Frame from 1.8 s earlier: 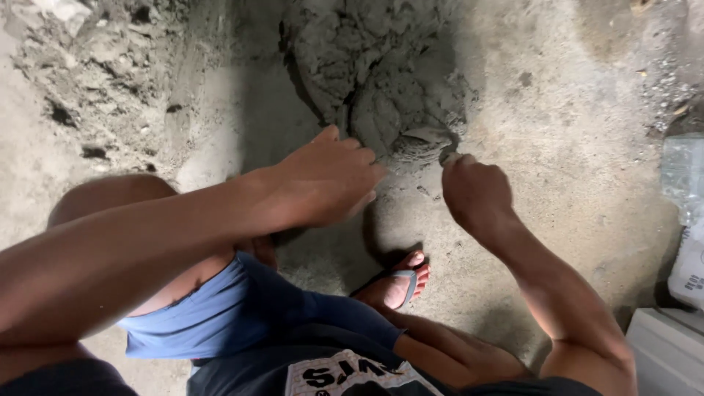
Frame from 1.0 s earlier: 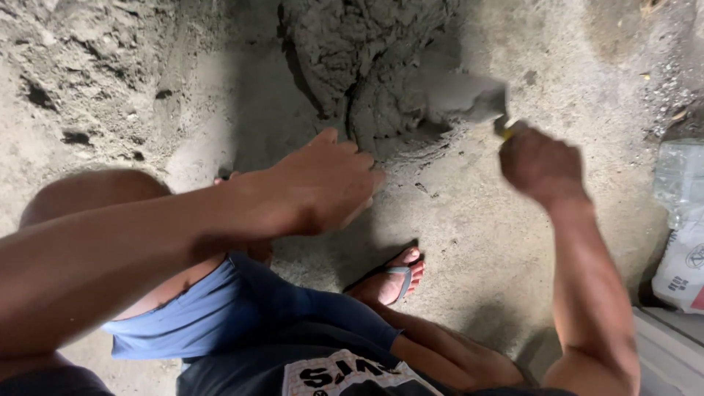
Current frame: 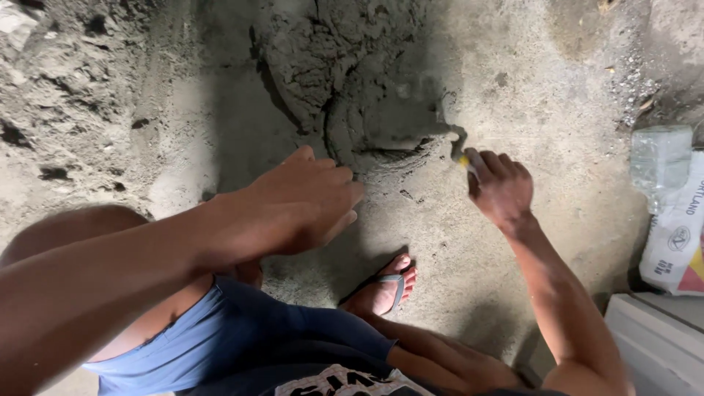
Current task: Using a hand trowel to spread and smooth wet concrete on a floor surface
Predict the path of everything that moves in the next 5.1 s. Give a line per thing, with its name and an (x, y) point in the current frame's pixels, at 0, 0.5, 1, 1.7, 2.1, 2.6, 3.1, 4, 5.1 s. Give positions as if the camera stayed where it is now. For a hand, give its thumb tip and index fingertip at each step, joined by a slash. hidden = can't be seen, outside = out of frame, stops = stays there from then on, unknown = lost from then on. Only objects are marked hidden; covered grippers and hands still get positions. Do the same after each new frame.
trowel with yellow and black handle: (440, 132) (493, 112) (430, 148) (486, 159) (422, 173) (407, 164) (489, 133) (406, 173) (411, 179)
left hand: (357, 211)/(339, 207) (348, 215)/(328, 219) (351, 215)/(332, 212) (340, 221)/(326, 218) (346, 238)/(345, 226) (356, 224)/(355, 207) (347, 219)/(342, 207) (362, 229)/(354, 216) (347, 232)/(338, 220)
right hand: (474, 170)/(468, 155) (493, 148)/(501, 146) (433, 187)/(439, 179) (486, 200)/(490, 205) (426, 198)/(424, 205) (416, 183)/(417, 190) (501, 173)/(509, 169) (422, 183)/(408, 186) (451, 187)/(434, 184)

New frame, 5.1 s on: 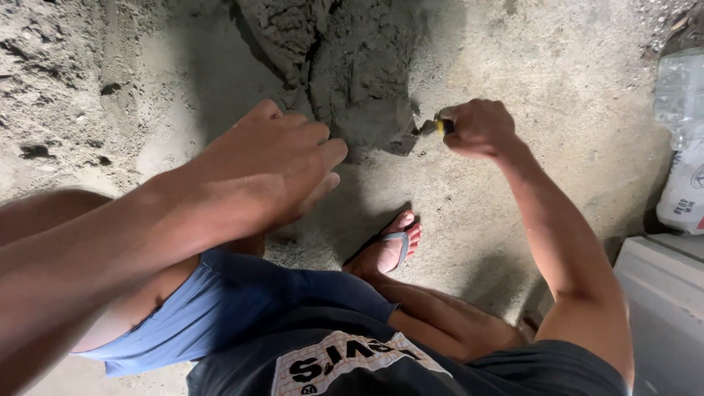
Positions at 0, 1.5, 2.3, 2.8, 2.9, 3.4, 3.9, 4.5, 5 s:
trowel with yellow and black handle: (409, 126) (271, 123) (295, 45) (350, 81) (344, 70) (330, 27) (429, 2) outside outside
left hand: (334, 182)/(324, 170) (290, 161)/(285, 161) (308, 96)/(293, 71) (346, 226)/(347, 207) (329, 270)/(339, 260) (285, 271)/(314, 262) (407, 166)/(397, 153) (510, 91)/(488, 65) (401, 145)/(390, 125)
right hand: (454, 131)/(435, 130) (410, 221)/(418, 216) (353, 168)/(349, 163) (358, 99)/(348, 119) (345, 83)/(345, 104) (377, 18)/(398, 38) outside outside outside

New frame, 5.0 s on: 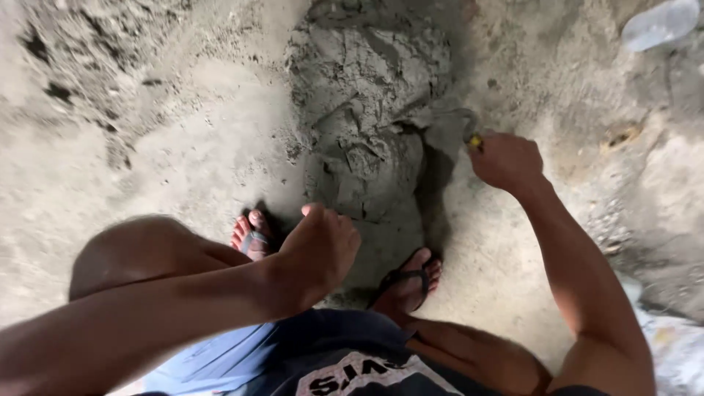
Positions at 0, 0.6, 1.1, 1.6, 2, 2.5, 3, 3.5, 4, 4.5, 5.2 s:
trowel with yellow and black handle: (456, 119) (479, 98) (458, 124) (418, 156) (398, 161) (410, 151) (470, 118) (519, 88) (472, 99) (430, 129) (438, 119)
left hand: (339, 263)/(341, 242) (317, 260)/(311, 245) (348, 249)/(345, 229) (344, 263)/(343, 237) (347, 247)/(345, 234) (343, 251)/(338, 248) (334, 261)/(343, 251) (328, 244)/(331, 233) (342, 248)/(338, 231) (352, 263)/(347, 248) (341, 250)/(347, 241)
right hand: (469, 148)/(482, 159) (488, 122)/(501, 131) (475, 155)/(494, 167) (427, 161)/(434, 175) (412, 188)/(425, 183) (421, 177)/(437, 171) (483, 145)/(510, 146) (530, 117)/(549, 126) (500, 129)/(513, 132) (436, 147)/(455, 147) (456, 161)/(472, 154)

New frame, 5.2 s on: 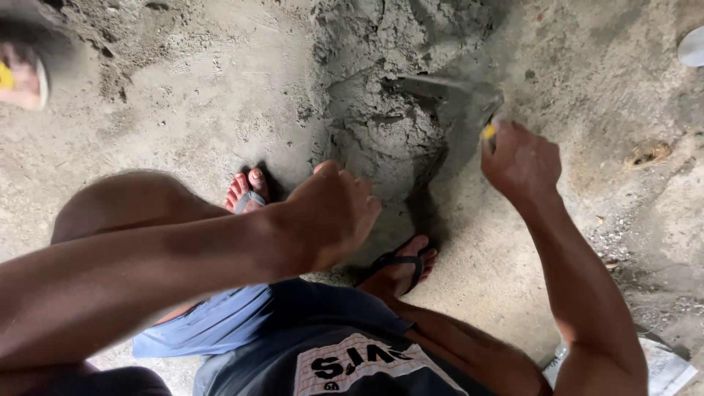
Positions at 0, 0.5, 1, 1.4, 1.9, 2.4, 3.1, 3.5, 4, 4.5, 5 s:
trowel with yellow and black handle: (471, 95) (437, 69) (505, 91) (442, 143) (424, 137) (508, 113) (468, 122) (464, 134) (428, 138) (453, 155) (441, 166)
left hand: (349, 222)/(355, 214) (349, 220)/(353, 211) (340, 218)/(347, 201) (349, 225)/(342, 225) (359, 212)/(355, 210) (352, 217)/(351, 206) (364, 223)/(362, 205) (360, 216)/(358, 208) (374, 219)/(377, 197) (363, 220)/(378, 195) (368, 224)/(371, 205)
right hand: (482, 144)/(499, 139) (454, 117)/(462, 101) (523, 133)/(538, 145) (444, 159)/(459, 170) (456, 162)/(465, 148) (542, 151)/(542, 132) (484, 153)/(489, 164) (489, 160)/(484, 156) (449, 152)/(444, 156) (481, 179)/(473, 176) (478, 182)/(474, 166)

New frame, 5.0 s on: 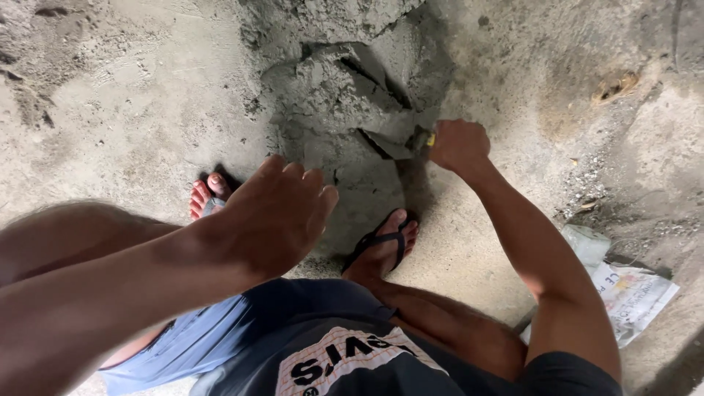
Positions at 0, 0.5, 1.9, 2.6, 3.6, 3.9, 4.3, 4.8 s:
trowel with yellow and black handle: (403, 137) (403, 98) (412, 103) (405, 89) (433, 82) (496, 20) (416, 76) (485, 71)
left hand: (320, 220)/(323, 198) (310, 228)/(313, 212) (321, 224)/(317, 198) (318, 234)/(330, 199) (301, 232)/(297, 208) (304, 234)/(300, 210) (309, 226)/(303, 212) (285, 222)/(288, 209)
right hand: (442, 148)/(437, 132) (422, 127)/(415, 120) (440, 125)/(443, 132) (448, 130)/(447, 109) (453, 134)/(469, 125) (520, 78)/(523, 74) (464, 81)/(451, 80) (496, 114)/(495, 113)

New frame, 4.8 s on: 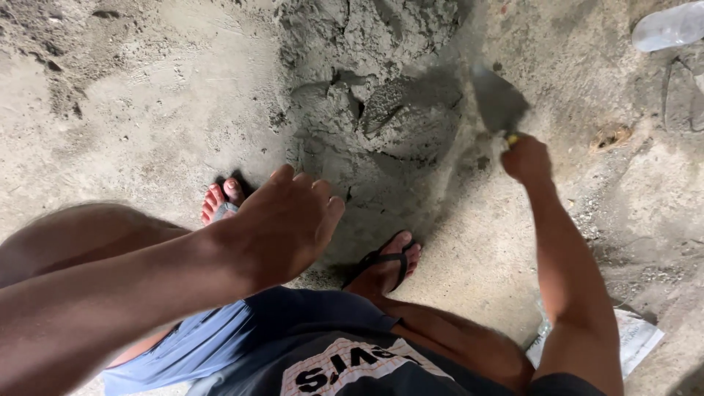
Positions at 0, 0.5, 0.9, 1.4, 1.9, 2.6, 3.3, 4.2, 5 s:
trowel with yellow and black handle: (500, 110) (412, 132) (502, 77) (427, 150) (455, 120) (416, 121) (367, 201) (345, 215) (364, 182)
left hand: (321, 228)/(323, 216) (329, 228)/(333, 212) (321, 221)/(324, 208) (332, 229)/(325, 225) (338, 233)/(339, 224) (327, 205)/(325, 208) (323, 219)/(326, 211) (328, 186)/(314, 176) (348, 190)/(333, 182)
right hand: (508, 150)/(506, 149) (451, 170)/(443, 152) (530, 132)/(528, 114) (436, 177)/(442, 183) (459, 167)/(463, 171) (428, 168)/(435, 175) (377, 213)/(399, 217) (344, 251)/(355, 245) (382, 193)/(365, 183)

